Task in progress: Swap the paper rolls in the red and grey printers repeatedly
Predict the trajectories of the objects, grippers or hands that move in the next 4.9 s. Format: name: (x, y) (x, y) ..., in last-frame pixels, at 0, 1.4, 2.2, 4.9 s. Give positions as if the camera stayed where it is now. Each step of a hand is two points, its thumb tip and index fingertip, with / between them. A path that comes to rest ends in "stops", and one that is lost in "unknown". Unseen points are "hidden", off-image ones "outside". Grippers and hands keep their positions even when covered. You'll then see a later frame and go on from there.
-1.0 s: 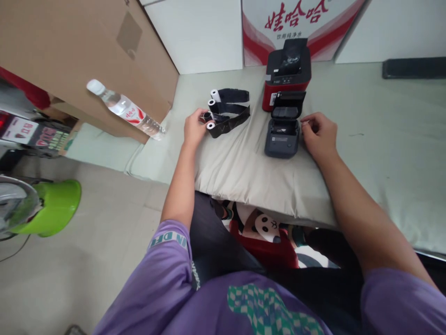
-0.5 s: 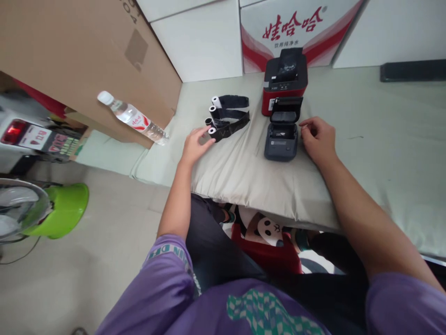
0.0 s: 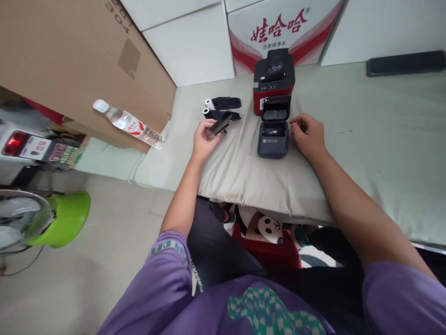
black paper roll: (217, 127) (276, 118) hidden hidden
left hand: (223, 134)/(216, 128) (245, 111)/(265, 119) (271, 130)/(271, 117) (253, 151)/(261, 137)
right hand: (289, 123)/(288, 126) (295, 118)/(286, 104) (278, 131)/(277, 118) unknown

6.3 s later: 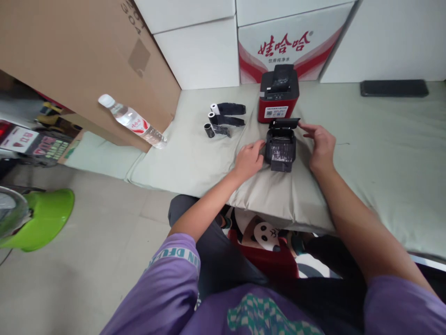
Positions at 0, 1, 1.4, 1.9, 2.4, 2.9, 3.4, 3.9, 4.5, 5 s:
small grey printer: (281, 149) (280, 149) (281, 149) (279, 149) (278, 149) (279, 148) (279, 150) (280, 148) (285, 142) (316, 100)
left hand: (257, 156)/(266, 143) (258, 155)/(266, 141) (260, 157)/(272, 136) (257, 155)/(271, 136) (259, 154)/(270, 131) (260, 151)/(270, 137) (258, 155)/(270, 134) (257, 152)/(265, 136) stops
right hand: (317, 128)/(299, 127) (289, 136)/(286, 134) (290, 137)/(285, 128) (290, 135)/(287, 131) (285, 140)/(276, 140) (283, 135)/(286, 121) (296, 137)/(295, 119) (295, 150)/(297, 135) (273, 152)/(311, 132) (300, 113)/(336, 92)

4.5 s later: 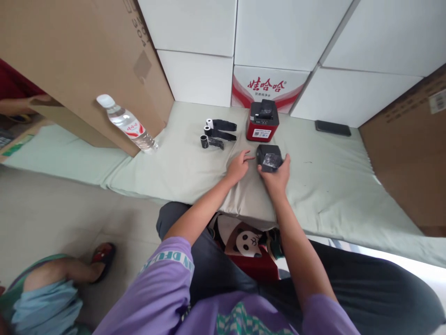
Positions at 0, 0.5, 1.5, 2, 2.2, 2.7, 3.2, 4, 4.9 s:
small grey printer: (269, 157) (288, 127) stops
red printer with black lid: (262, 122) (262, 122) (263, 119) (263, 130) (266, 145) (266, 152) stops
left hand: (245, 163)/(250, 151) (245, 162)/(251, 152) (256, 121)/(249, 116) (254, 134)/(247, 130) (258, 151)/(249, 144) (260, 161)/(250, 148) (255, 162)/(251, 147) stops
right hand: (259, 164)/(287, 151) (277, 135)/(301, 124) (255, 131)/(275, 117) (255, 143)/(273, 129) (258, 160)/(278, 144) (263, 175)/(280, 153) (267, 189)/(279, 161) stops

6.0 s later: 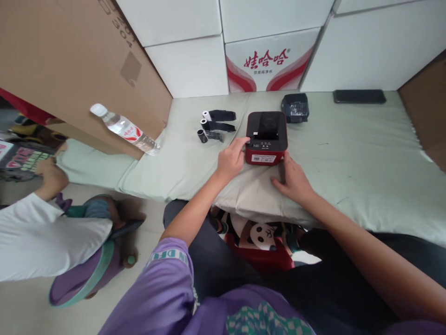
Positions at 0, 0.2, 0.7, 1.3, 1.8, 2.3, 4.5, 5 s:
black paper roll: hidden hidden (270, 125) (270, 125) (272, 134) (268, 131) (213, 141) (213, 141)
left hand: (239, 150)/(250, 139) (241, 149)/(251, 140) (239, 153)/(249, 139) (246, 156)/(248, 139) stops
right hand: (272, 177)/(283, 146) (272, 178)/(284, 146) (274, 175)/(282, 146) (284, 127)/(277, 127) (264, 135)/(263, 136) (267, 135)/(259, 131) (208, 117)/(199, 116) (210, 123)/(204, 119)

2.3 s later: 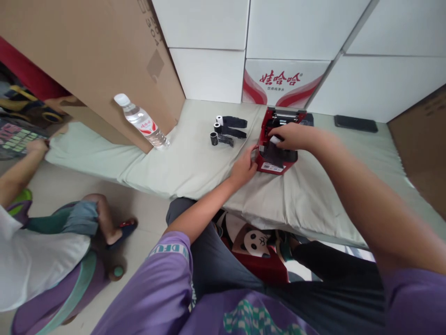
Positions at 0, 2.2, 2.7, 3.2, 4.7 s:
black paper roll: (277, 142) (223, 145) stops
black paper roll: (226, 130) (220, 127) (222, 127) (269, 124) (285, 141)
right hand: (275, 146)/(269, 141) (222, 122)/(213, 119) (222, 127)/(216, 123) (274, 135)/(275, 117) (282, 137)/(283, 140)

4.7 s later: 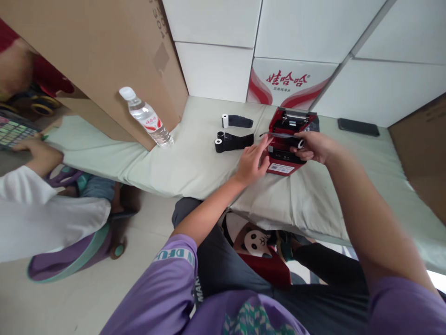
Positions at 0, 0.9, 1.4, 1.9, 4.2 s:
red printer with black lid: (288, 147) (288, 147) (288, 147) (292, 143) (284, 119)
black paper roll: (295, 142) (282, 146) (286, 148) (286, 148) hidden
left hand: (267, 156)/(265, 133) (261, 156)/(274, 145) (269, 165)/(277, 160) (272, 170)/(286, 160) (273, 130)/(266, 117)
right hand: (291, 139)/(293, 141) (282, 146)/(279, 142) (304, 145)/(296, 143) (313, 122)/(302, 114) unknown

